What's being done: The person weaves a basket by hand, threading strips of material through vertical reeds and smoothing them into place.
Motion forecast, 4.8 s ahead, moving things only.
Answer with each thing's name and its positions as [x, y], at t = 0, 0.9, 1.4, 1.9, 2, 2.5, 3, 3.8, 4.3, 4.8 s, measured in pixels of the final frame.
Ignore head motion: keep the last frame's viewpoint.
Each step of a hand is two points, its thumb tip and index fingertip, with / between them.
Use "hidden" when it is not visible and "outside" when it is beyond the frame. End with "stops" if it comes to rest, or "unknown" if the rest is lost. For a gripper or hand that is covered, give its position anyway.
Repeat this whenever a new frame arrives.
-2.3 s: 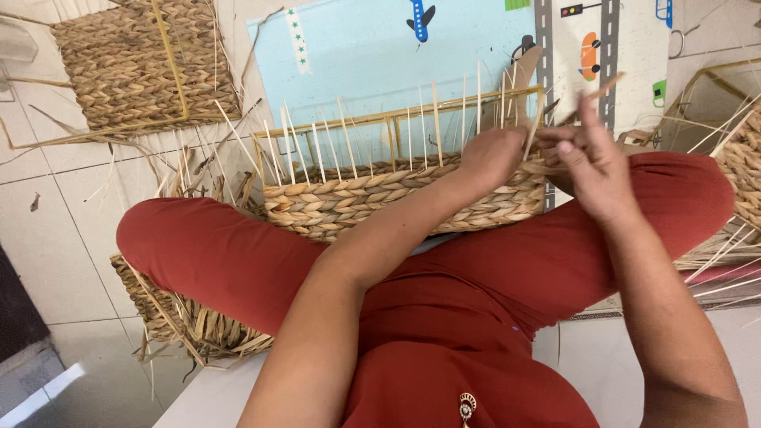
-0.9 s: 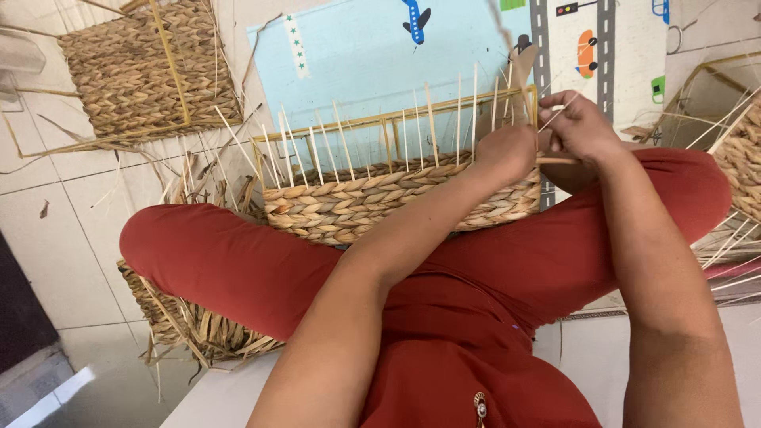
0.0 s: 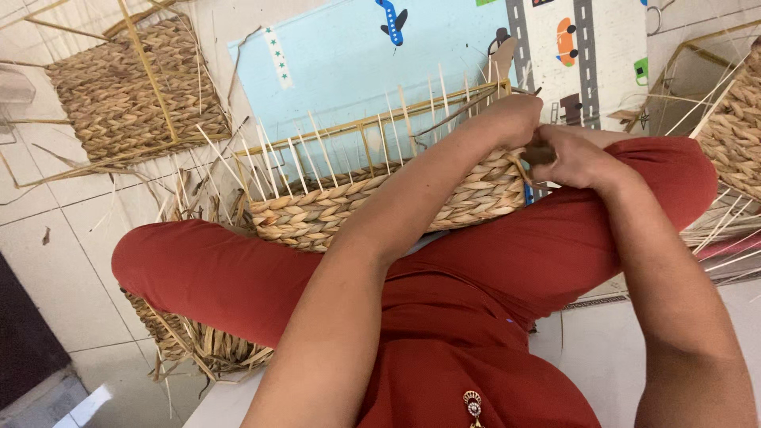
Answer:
woven basket with gold wire frame: [380, 176] [355, 193] [391, 202] [342, 170] [324, 195] [307, 209] [322, 198] [322, 182] stops
tan fiber strip with thin tail: hidden [420, 144] [394, 290] [396, 270] [391, 269] [410, 267] [402, 262] [380, 286] [362, 306] [362, 306]
short brown fiber strip: [458, 117] [436, 67] [345, 204] [336, 200] [302, 174] [294, 193] hidden hidden hidden hidden
long golden fiber strip: hidden hidden hidden hidden hidden hidden hidden [164, 279] [305, 236] [349, 211]
left hand: [524, 131]/[525, 126] [382, 132]/[360, 137] [291, 255]/[279, 251] [272, 233]/[267, 234] [270, 229]/[262, 229] [277, 213]/[280, 213] [279, 221]/[277, 217] [191, 290]/[198, 293] [178, 274]/[178, 266] [251, 255]/[249, 244]
right hand: [533, 173]/[529, 143] [459, 180]/[475, 169] [486, 83]/[499, 69] [441, 87]/[448, 58] [384, 130]/[380, 114] [280, 267]/[253, 247] [318, 217]/[331, 214] [284, 294]/[285, 292] [415, 212]/[411, 206] [351, 250]/[334, 229]

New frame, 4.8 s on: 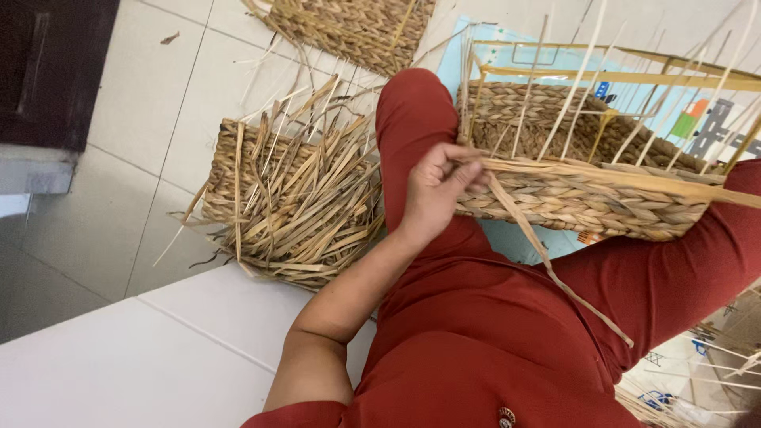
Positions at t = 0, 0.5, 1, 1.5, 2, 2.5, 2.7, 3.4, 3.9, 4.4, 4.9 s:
woven basket with gold wire frame: [589, 149] [596, 151] [593, 148] [591, 152] [599, 154] stops
tan fiber strip with thin tail: [547, 262] [547, 262] [539, 251] [692, 198] [643, 152] [669, 175] [655, 183] hidden hidden [548, 236] [541, 212]
long golden fiber strip: [630, 181] [679, 222] [718, 218] [694, 244] [685, 278] [558, 237] [556, 239] [722, 243] [665, 206] [688, 255] [678, 249]
left hand: [477, 163]/[480, 155] [492, 155]/[492, 142] [491, 147]/[491, 141] [511, 159]/[506, 155] [500, 150]/[499, 147] [509, 159]/[506, 159] [512, 155]/[501, 158] [524, 162]/[529, 164] [528, 159]/[524, 160] [542, 167]/[537, 167] [552, 161]/[556, 153]
right hand: [585, 213]/[598, 186] [533, 176]/[537, 165] [500, 164]/[508, 154] [569, 149]/[566, 140] [546, 149]/[529, 173] [604, 161]/[639, 127] [547, 170]/[562, 175] [586, 167]/[582, 161] [565, 164]/[545, 172] [559, 170]/[566, 152] [527, 225]/[566, 215]

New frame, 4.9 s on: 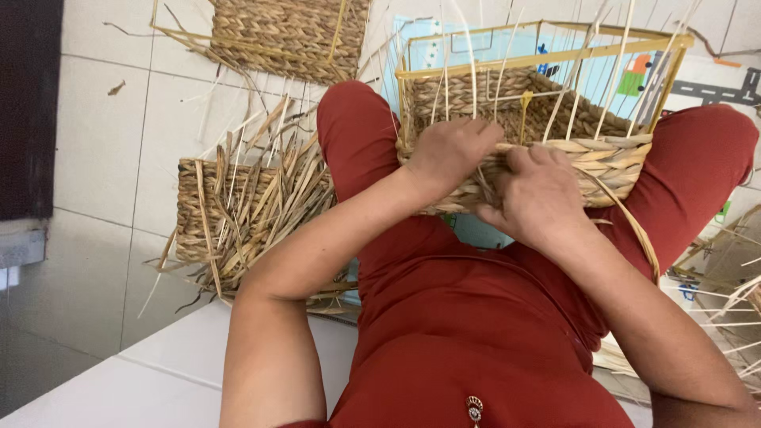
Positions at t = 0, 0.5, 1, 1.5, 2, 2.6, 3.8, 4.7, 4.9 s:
woven basket with gold wire frame: [527, 131] [526, 128] [523, 132] [513, 141] [502, 139] [500, 144] [516, 136] stops
tan fiber strip with thin tail: [490, 193] [530, 106] [556, 142] hidden hidden hidden hidden hidden hidden
long golden fiber strip: [618, 204] [560, 193] [548, 206] [535, 193] [551, 197] hidden [563, 233] [635, 187] [608, 142]
long pale fiber strip with dark tip: hidden hidden hidden hidden [310, 222] [381, 169] [663, 196] [676, 214] [639, 218]
left hand: [489, 142]/[491, 134] [492, 143]/[489, 146] [487, 138]/[486, 147] [479, 111]/[479, 110] [313, 230]/[313, 219] [373, 137]/[362, 97] [486, 151]/[481, 149] [500, 144]/[492, 148] [492, 135]/[492, 134]
right hand: [479, 208]/[514, 191] [543, 109]/[526, 130] [568, 144]/[583, 101] [530, 152]/[540, 149] [549, 163]/[557, 159] [463, 200]/[461, 162] [519, 155]/[519, 144] [531, 144]/[533, 145] [524, 135]/[519, 136]

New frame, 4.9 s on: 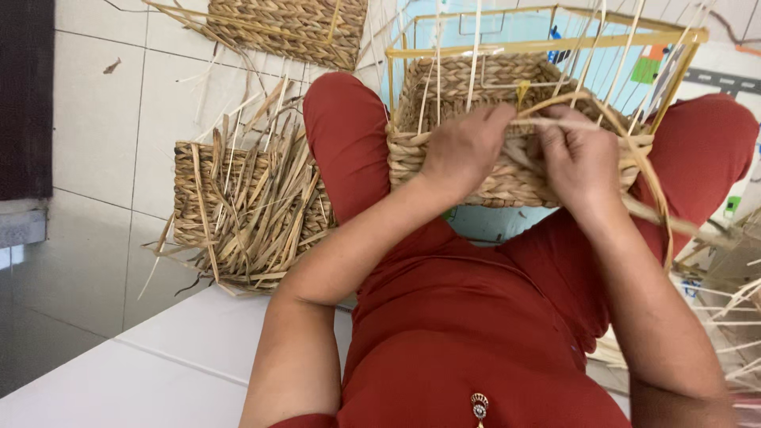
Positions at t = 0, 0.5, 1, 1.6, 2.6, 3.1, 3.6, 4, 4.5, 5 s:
long golden fiber strip: [624, 133] [662, 109] [595, 214] [555, 119] [536, 117] [617, 134] [674, 151] [705, 170] [670, 170] [678, 190]
long pale fiber strip with dark tip: [654, 216] [541, 154] [554, 176] [570, 204] [564, 207] [579, 231] [578, 227] [738, 160] [678, 107] [629, 98]
left hand: [502, 123]/[502, 122] [487, 124]/[506, 123] [512, 147]/[527, 119] [498, 133]/[499, 93] [500, 140]/[489, 80] [491, 131]/[488, 127] [517, 121]/[524, 123] [522, 142]/[520, 144] [529, 142]/[525, 147] [520, 140]/[519, 132]
right hand: [536, 125]/[530, 125] [539, 104]/[540, 91] [538, 162]/[538, 168] [602, 141]/[612, 147] [569, 137]/[582, 139] [720, 130]/[719, 132] [594, 195]/[604, 193] [587, 125]/[596, 130] [531, 166]/[542, 166] [542, 116]/[538, 120]

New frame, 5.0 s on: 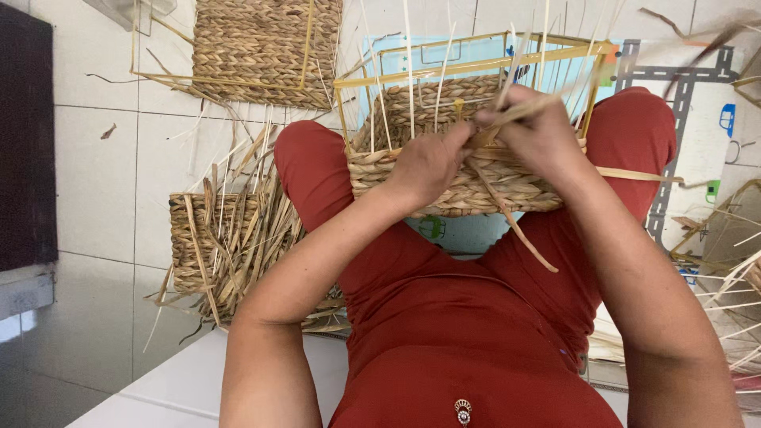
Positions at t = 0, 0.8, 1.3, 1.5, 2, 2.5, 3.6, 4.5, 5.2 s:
woven basket with gold wire frame: [466, 133] [466, 134] [466, 135] [461, 133] [464, 136] [464, 128] [455, 135] [457, 134] [449, 135]
long golden fiber strip: [624, 174] [532, 211] [594, 175] [619, 160] [565, 119] [575, 121] hidden hidden hidden
long pale fiber strip with dark tip: [559, 97] [650, 157] [637, 141] [600, 125] [575, 162] [550, 200] [579, 136] [582, 185] [630, 134]
left hand: [472, 147]/[469, 140] [494, 121]/[482, 127] [502, 146]/[497, 149] [502, 143]/[500, 148] [499, 151]/[491, 157] [511, 134]/[508, 126] [528, 155]/[525, 150] [521, 137]/[518, 144] [557, 142]/[554, 132]
right hand: [488, 123]/[486, 127] [532, 157]/[541, 148] [541, 126]/[539, 119] [518, 159]/[518, 152] [510, 139]/[518, 134] [570, 157]/[549, 162] [596, 140]/[599, 149] [599, 132]/[589, 119] [574, 135]/[581, 141]

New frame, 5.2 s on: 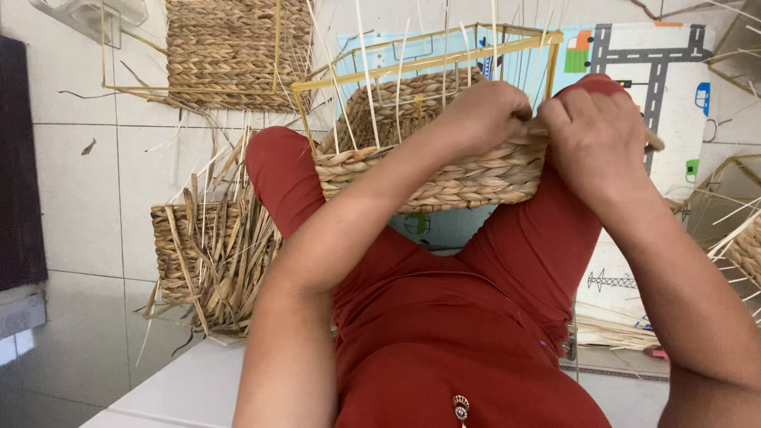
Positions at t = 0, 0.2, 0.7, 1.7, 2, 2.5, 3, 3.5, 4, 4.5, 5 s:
woven basket with gold wire frame: [428, 128] [431, 128] [431, 129] [442, 125] [451, 125] [468, 124] [449, 125] [438, 123] [438, 123] [438, 123] [424, 122]
long pale fiber strip with dark tip: [594, 128] [609, 94] [564, 80] [378, 233] [378, 233] [378, 233] [378, 233] [378, 233] [378, 233] [378, 233] [574, 197]
long wide tan fiber strip: hidden hidden hidden hidden hidden hidden hidden [272, 200] [388, 140] [582, 163] [621, 152]
left hand: [536, 131]/[533, 121] [526, 123]/[519, 127] [523, 116]/[516, 121] [214, 141]/[213, 138] [267, 233]/[265, 225] [251, 199]/[254, 198] [278, 205]/[276, 198] [283, 193]/[275, 195] [417, 172]/[424, 174] [450, 153]/[453, 136] [522, 120]/[526, 95]
right hand: [554, 123]/[561, 129] [556, 133]/[555, 127] [586, 113]/[563, 136] [521, 158]/[532, 145] [552, 142]/[557, 138] [597, 153]/[593, 156] [562, 167]/[564, 171] [527, 174]/[536, 178] [444, 214]/[442, 167] [567, 180]/[572, 177] [569, 139]/[574, 132]

